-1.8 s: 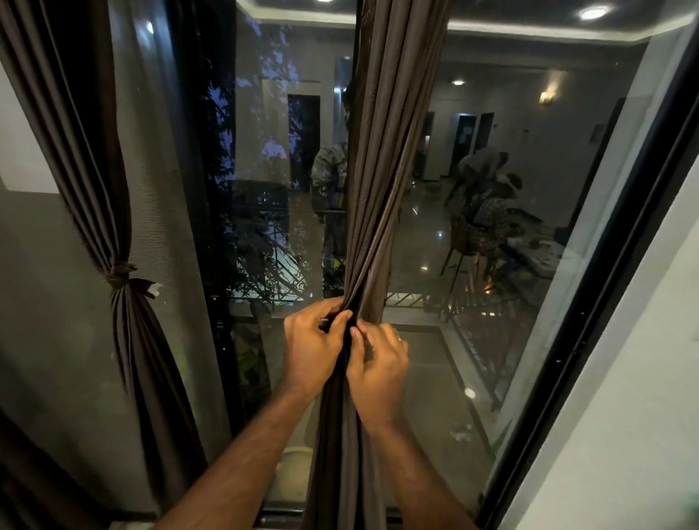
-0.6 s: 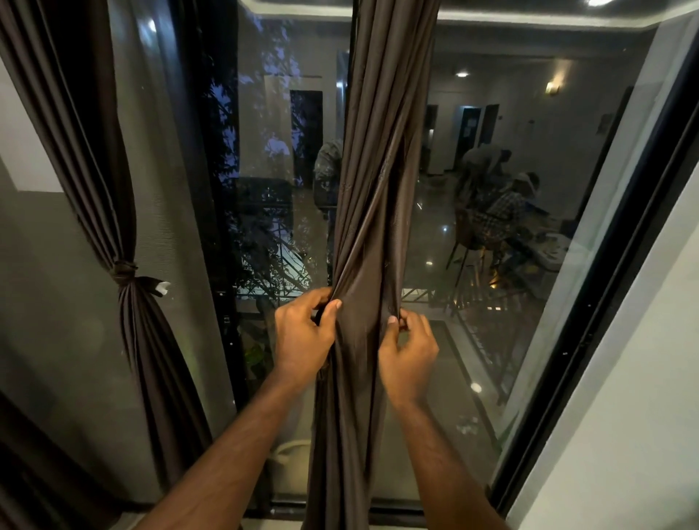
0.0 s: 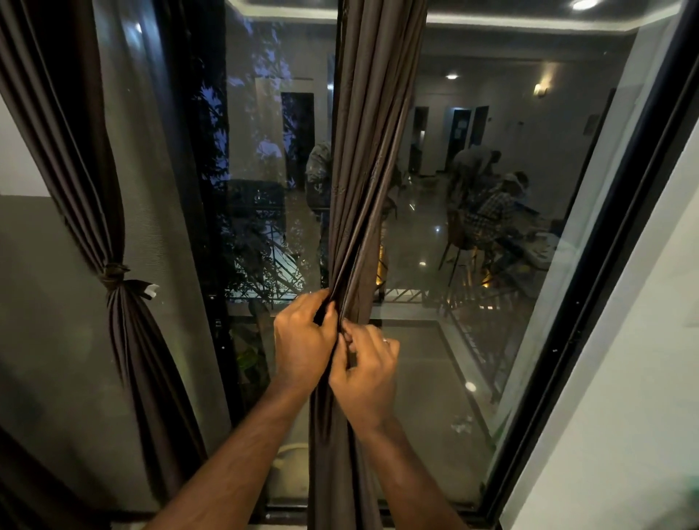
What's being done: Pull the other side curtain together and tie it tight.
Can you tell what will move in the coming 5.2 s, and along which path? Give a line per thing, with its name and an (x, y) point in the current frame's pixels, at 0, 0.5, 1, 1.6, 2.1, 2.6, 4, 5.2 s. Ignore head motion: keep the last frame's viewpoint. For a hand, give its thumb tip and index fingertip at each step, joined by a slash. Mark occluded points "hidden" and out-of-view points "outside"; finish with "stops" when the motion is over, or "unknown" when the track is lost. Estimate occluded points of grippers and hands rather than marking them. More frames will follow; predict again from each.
brown curtain: (354, 251) (349, 250) (353, 253) (343, 255) (330, 257) (344, 253) (338, 249) (352, 255)
left hand: (330, 303)/(329, 292) (332, 300)/(329, 302) (326, 304)/(324, 300) (329, 299)/(332, 304) (324, 302)/(319, 308) (335, 310)/(332, 315) (331, 293)/(313, 306) (340, 307)/(346, 321)
right hand: (342, 336)/(340, 325) (335, 336)/(322, 330) (375, 305)/(377, 303) (334, 329)/(327, 318) (372, 313)/(368, 300) (355, 312)/(347, 277) (347, 295)/(334, 311) (361, 316)/(359, 308)

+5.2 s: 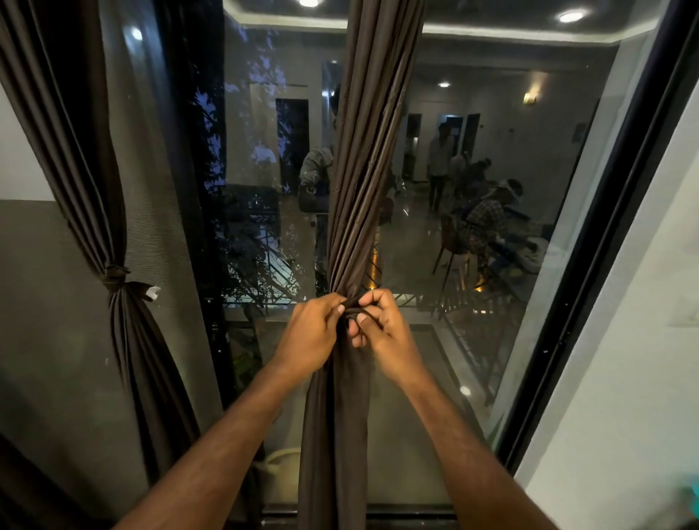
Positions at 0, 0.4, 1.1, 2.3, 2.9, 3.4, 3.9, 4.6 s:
brown curtain: (351, 257) (356, 249) (353, 247) (354, 231) (352, 231) (356, 234) (358, 234) (347, 217)
left hand: (339, 306)/(345, 320) (350, 308)/(347, 325) (348, 300)/(346, 317) (351, 307)/(346, 310) (349, 302)/(341, 316) (358, 317)/(356, 317) (341, 293)/(345, 312) (308, 226)/(305, 250)
right hand: (359, 315)/(358, 307) (355, 301)/(352, 277) (358, 304)/(353, 287) (371, 316)/(353, 298) (369, 305)/(374, 290) (353, 323)/(355, 333) (348, 312)/(350, 331) (326, 287)/(335, 309)

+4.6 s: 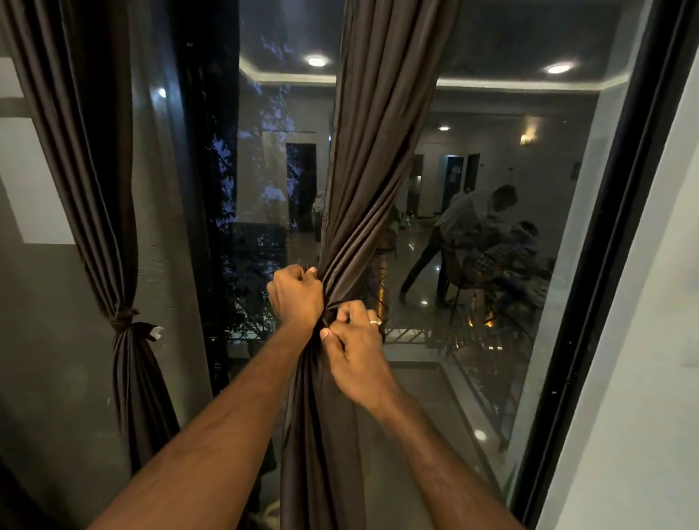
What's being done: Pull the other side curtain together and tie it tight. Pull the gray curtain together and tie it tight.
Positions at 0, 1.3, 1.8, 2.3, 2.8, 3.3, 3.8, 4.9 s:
brown curtain: (344, 262) (383, 241) (382, 266) (382, 266) hidden hidden hidden hidden
left hand: (308, 269)/(304, 292) (386, 276)/(367, 290) (527, 312)/(504, 323) outside outside outside outside outside
right hand: (324, 329)/(332, 350) (401, 308)/(409, 297) (572, 333)/(573, 334) outside outside outside outside outside

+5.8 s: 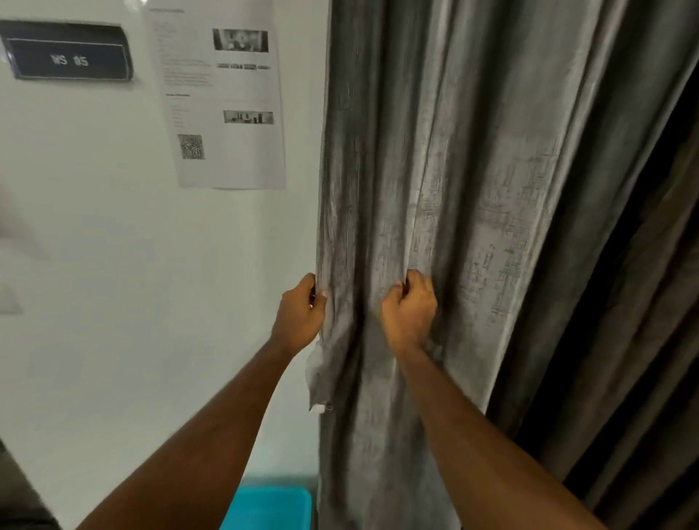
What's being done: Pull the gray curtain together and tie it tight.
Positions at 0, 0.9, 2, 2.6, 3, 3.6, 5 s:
gray curtain: (426, 240) (441, 178) outside outside outside outside outside
left hand: (325, 289)/(322, 294) (345, 153)/(340, 159) outside outside outside outside outside
right hand: (402, 289)/(401, 290) (373, 189)/(388, 174) outside outside outside outside outside

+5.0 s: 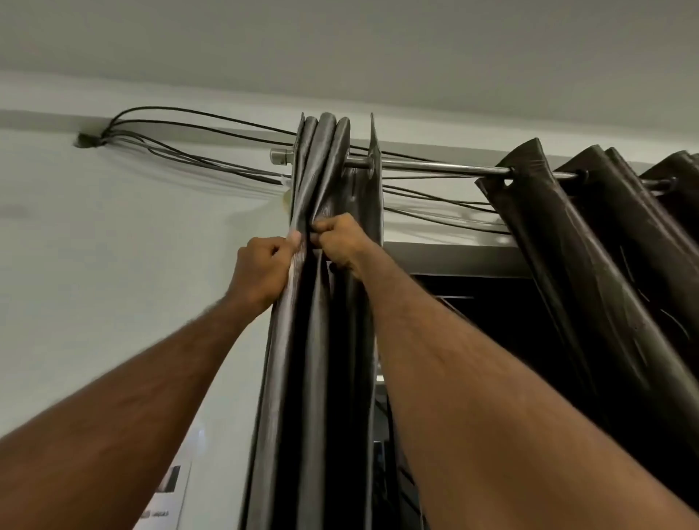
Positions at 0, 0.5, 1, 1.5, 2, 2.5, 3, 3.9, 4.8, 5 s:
gray curtain: (322, 339) (352, 336) (301, 353) outside outside outside outside outside hidden hidden
left hand: (300, 238)/(291, 270) (305, 266)/(301, 275) (287, 263)/(288, 271) (279, 445)/(297, 455) outside unknown
right hand: (316, 241)/(305, 247) (410, 250)/(415, 241) (318, 230)/(323, 247) (318, 442)/(324, 395) outside unknown

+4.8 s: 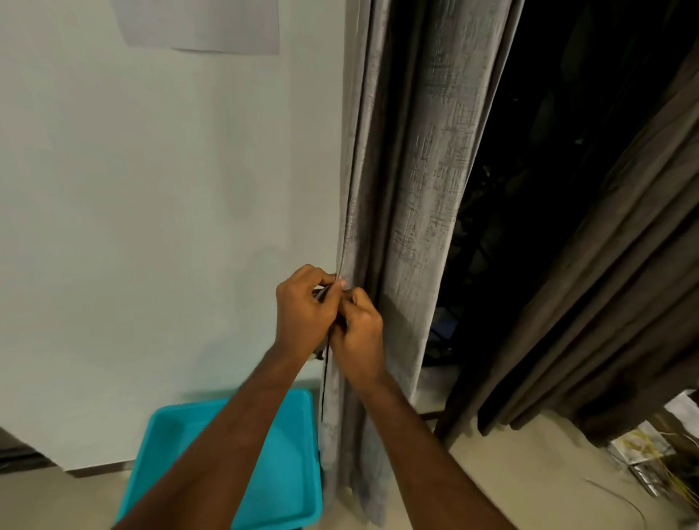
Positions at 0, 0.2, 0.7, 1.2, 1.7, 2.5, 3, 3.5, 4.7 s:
gray curtain: (399, 224) (392, 218) (399, 215) (397, 207) (398, 204) (393, 203) (391, 194) (390, 198) (399, 207)
left hand: (340, 278)/(335, 284) (331, 278)/(327, 285) (342, 274)/(338, 282) (342, 277)/(340, 283) (350, 275)/(347, 281) (338, 273)/(335, 276) (334, 269)/(332, 271) (334, 269)/(328, 269) (341, 266)/(334, 272)
right hand: (330, 307)/(325, 299) (371, 310)/(372, 301) (391, 292)/(389, 299) (347, 294)/(339, 293) (343, 291)/(338, 296) (381, 274)/(402, 262) (403, 261)/(415, 258) (402, 284)/(399, 279) (411, 285)/(448, 283)

